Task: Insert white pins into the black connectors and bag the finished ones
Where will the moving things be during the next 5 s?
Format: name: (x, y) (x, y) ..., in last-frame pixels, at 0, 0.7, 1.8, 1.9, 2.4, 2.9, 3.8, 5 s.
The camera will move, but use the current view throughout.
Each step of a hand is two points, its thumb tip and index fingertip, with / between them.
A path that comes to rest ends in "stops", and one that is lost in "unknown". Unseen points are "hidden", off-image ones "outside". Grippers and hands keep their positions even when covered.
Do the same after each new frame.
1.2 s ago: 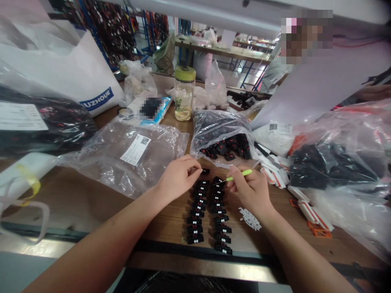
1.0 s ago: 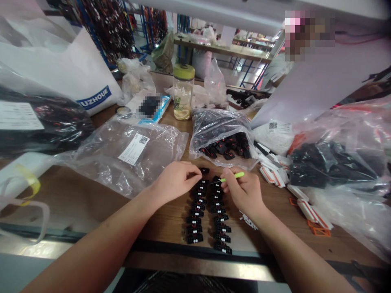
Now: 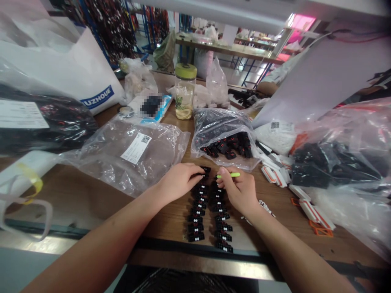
right hand: (221, 171)/(218, 177) (226, 168)/(221, 176) (227, 169)/(221, 177) (226, 169)/(221, 178) (215, 177)/(220, 189) (223, 170)/(219, 178) (224, 166)/(220, 175) (216, 174)/(217, 184)

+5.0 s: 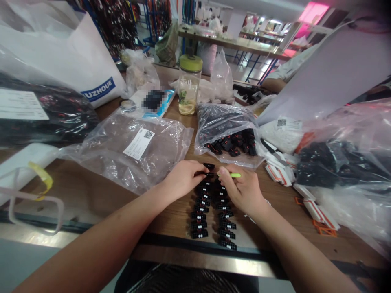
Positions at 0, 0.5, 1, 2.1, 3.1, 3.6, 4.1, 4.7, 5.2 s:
green-handled pin tool: (230, 175) (230, 174) (247, 171) (235, 176) (234, 177) (227, 176) (239, 182) (232, 181) (236, 180)
black connector: (208, 175) (208, 175) (206, 166) stops
black connector: (205, 185) (205, 185) (205, 185) (206, 180) (205, 179) (206, 178) (204, 168) stops
black connector: (203, 190) (203, 190) (203, 190) (203, 190) (203, 190) (203, 190) (203, 190) (204, 185) (203, 181)
left hand: (204, 176)/(209, 174) (204, 176)/(210, 173) (202, 167)/(207, 164) (203, 181)/(208, 181) (203, 181)/(208, 181) (202, 180)/(207, 180) (200, 177)/(201, 179) (195, 184)/(203, 182) (202, 184)/(205, 183)
right hand: (221, 171)/(222, 182) (223, 168)/(221, 177) (240, 164)/(234, 173) (229, 170)/(224, 178) (229, 169)/(224, 178) (219, 171)/(218, 182) (231, 176)/(227, 187) (225, 175)/(222, 183) (229, 173)/(225, 182)

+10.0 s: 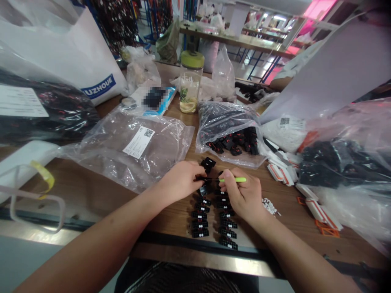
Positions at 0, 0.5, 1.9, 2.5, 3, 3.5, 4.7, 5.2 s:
green-handled pin tool: (231, 180) (241, 182) (236, 184) (233, 184) (229, 185) (231, 184) (244, 187) (230, 189)
black connector: (203, 178) (203, 170) stops
black connector: (205, 190) (205, 190) (202, 183) (201, 183) (201, 183) (200, 183) (202, 174) (202, 174)
left hand: (203, 181)/(207, 181) (200, 173)/(205, 170) (200, 185)/(206, 183) (199, 185)/(205, 184) (199, 186)/(206, 183) (198, 186)/(206, 183) (198, 187)/(201, 187) (194, 196)/(205, 193)
right hand: (224, 174)/(220, 181) (234, 176)/(228, 184) (228, 179)/(223, 187) (225, 178)/(221, 186) (222, 178)/(220, 191) (223, 178)/(220, 186) (233, 180)/(230, 192) (221, 184)/(221, 196)

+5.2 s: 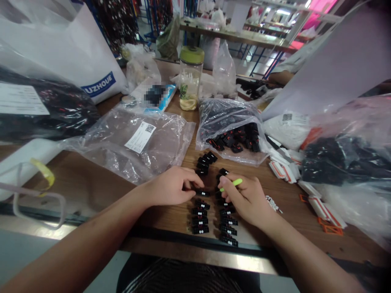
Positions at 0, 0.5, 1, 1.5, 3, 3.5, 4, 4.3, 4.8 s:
green-handled pin tool: (230, 186) (236, 180) (232, 186) (227, 188) (241, 186) (229, 193) (236, 187) (234, 187) (227, 189)
black connector: (202, 193) (200, 188) (200, 187) (201, 188) (196, 176) stops
black connector: (202, 206) (202, 206) (202, 206) (202, 206) (202, 206) (200, 204) (200, 190) stops
left hand: (194, 193)/(205, 190) (201, 192)/(203, 189) (200, 191)/(206, 189) (200, 191)/(203, 189) (196, 178)/(198, 175) (193, 207)/(199, 200) (197, 193)/(196, 193) stops
right hand: (221, 180)/(221, 193) (228, 174)/(223, 183) (223, 180)/(220, 188) (220, 181)/(220, 193) (231, 178)/(228, 191) (219, 188)/(222, 204) (228, 179)/(222, 188) (225, 181)/(220, 189) (220, 183)/(218, 193)

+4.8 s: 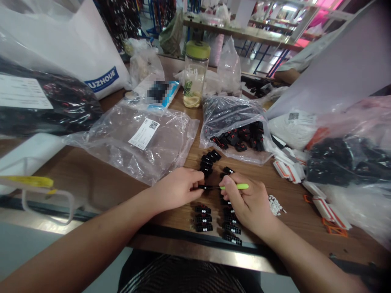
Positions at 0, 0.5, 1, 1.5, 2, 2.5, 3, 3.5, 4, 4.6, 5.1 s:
green-handled pin tool: (233, 187) (237, 189) (233, 192) (249, 186) (238, 192) (234, 188) (240, 190) (234, 194) (234, 194) (235, 195) (230, 200)
black connector: (205, 187) (204, 187) (204, 188) (202, 179) stops
black connector: (203, 210) (203, 210) (203, 210) (203, 210) (203, 211) (204, 201) (203, 193) stops
left hand: (202, 191)/(199, 191) (201, 191)/(198, 191) (201, 192)/(201, 191) (198, 183)/(197, 183) (192, 214)/(198, 211) (198, 204)/(200, 202) (200, 196)/(200, 196) stops
right hand: (225, 181)/(223, 191) (228, 181)/(224, 191) (222, 185)/(225, 200) (242, 178)/(233, 184) (227, 185)/(229, 202) (225, 182)/(223, 195) (230, 183)/(225, 194) (224, 187)/(227, 203) (226, 187)/(221, 197) (227, 187)/(222, 197) (219, 194)/(224, 210)

